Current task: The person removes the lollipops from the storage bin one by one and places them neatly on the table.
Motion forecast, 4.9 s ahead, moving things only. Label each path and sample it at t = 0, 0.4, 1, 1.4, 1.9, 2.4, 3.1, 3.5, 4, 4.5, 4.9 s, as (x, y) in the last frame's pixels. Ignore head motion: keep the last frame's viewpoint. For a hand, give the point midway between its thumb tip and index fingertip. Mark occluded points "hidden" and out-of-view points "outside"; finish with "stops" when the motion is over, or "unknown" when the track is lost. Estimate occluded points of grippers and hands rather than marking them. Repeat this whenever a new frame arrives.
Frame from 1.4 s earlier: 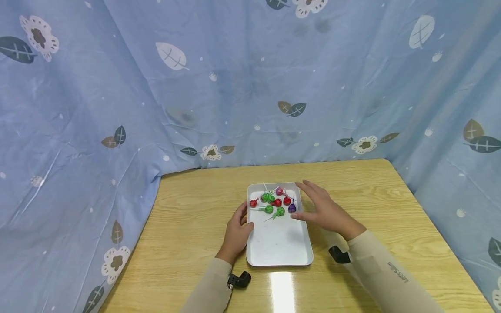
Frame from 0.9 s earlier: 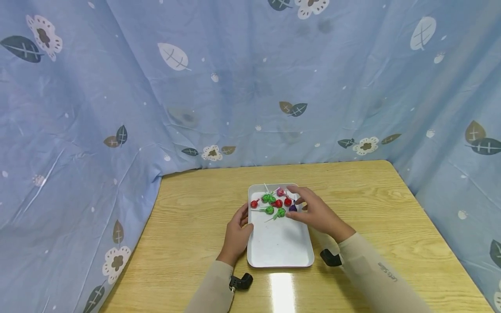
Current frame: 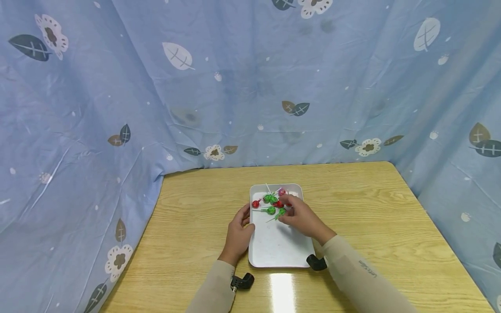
green lollipop: (282, 212) (282, 212) (279, 218) (282, 215) (288, 206) (300, 200) (314, 195) (320, 195) (324, 195) (327, 194) (326, 192)
right hand: (280, 209) (281, 217) (281, 222) (283, 217) (289, 209) (301, 200) (315, 195) (322, 195) (325, 195) (329, 194) (328, 191)

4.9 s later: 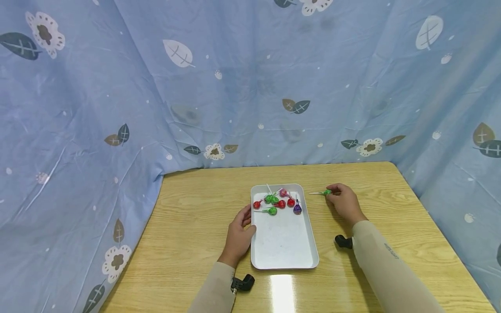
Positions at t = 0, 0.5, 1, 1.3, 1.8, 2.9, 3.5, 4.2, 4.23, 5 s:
right hand: (329, 192) (331, 191) (330, 192) (331, 192) (332, 191) (326, 188) (311, 191) (297, 195) (296, 196) (283, 201)

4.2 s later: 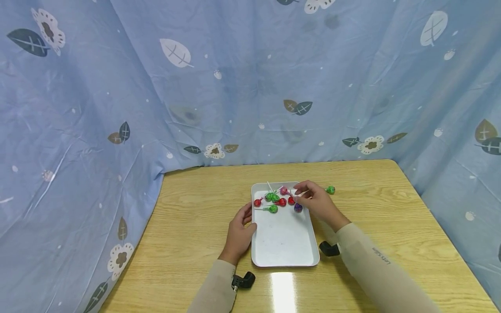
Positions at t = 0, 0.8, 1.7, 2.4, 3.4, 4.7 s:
green lollipop: (273, 209) (273, 209) (273, 209) (272, 209) (274, 207) (281, 202)
right hand: (297, 194) (284, 199) (272, 205) (272, 213) (274, 210) (280, 204)

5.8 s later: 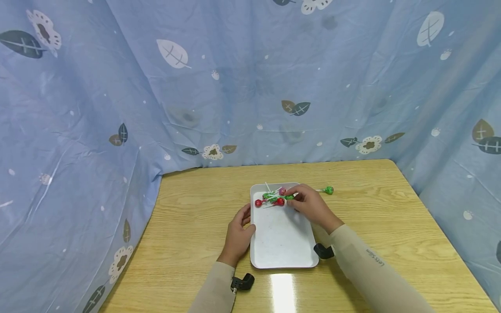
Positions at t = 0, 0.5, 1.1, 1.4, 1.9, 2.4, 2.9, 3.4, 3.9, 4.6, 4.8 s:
green lollipop: (290, 198) (296, 197) (306, 195) (310, 195) (318, 196) (325, 197) (329, 200) (329, 199) stops
right hand: (288, 201) (295, 198) (305, 196) (309, 196) (318, 197) (324, 198) (329, 201) (331, 200) stops

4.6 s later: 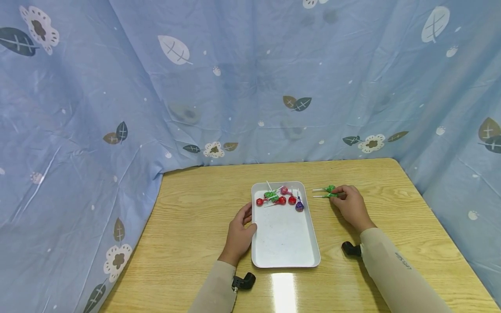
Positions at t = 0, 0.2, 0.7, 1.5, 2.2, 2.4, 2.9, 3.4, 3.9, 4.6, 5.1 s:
right hand: (335, 197) (336, 197) (337, 193) (328, 192) (313, 193) (308, 194) (299, 194) (295, 194) (291, 198) (289, 204) (287, 206)

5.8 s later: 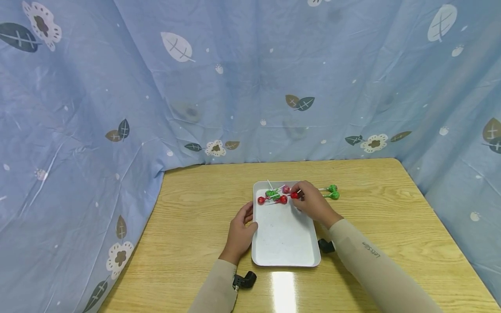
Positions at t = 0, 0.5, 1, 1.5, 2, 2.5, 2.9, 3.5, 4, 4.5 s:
red lollipop: (294, 196) (296, 191) (302, 190) (309, 189) (314, 192) (320, 195) (325, 196) (332, 199) (337, 201) (338, 201)
right hand: (294, 198) (295, 193) (302, 191) (309, 191) (314, 195) (321, 196) (326, 196) (334, 198) (339, 201) (340, 202)

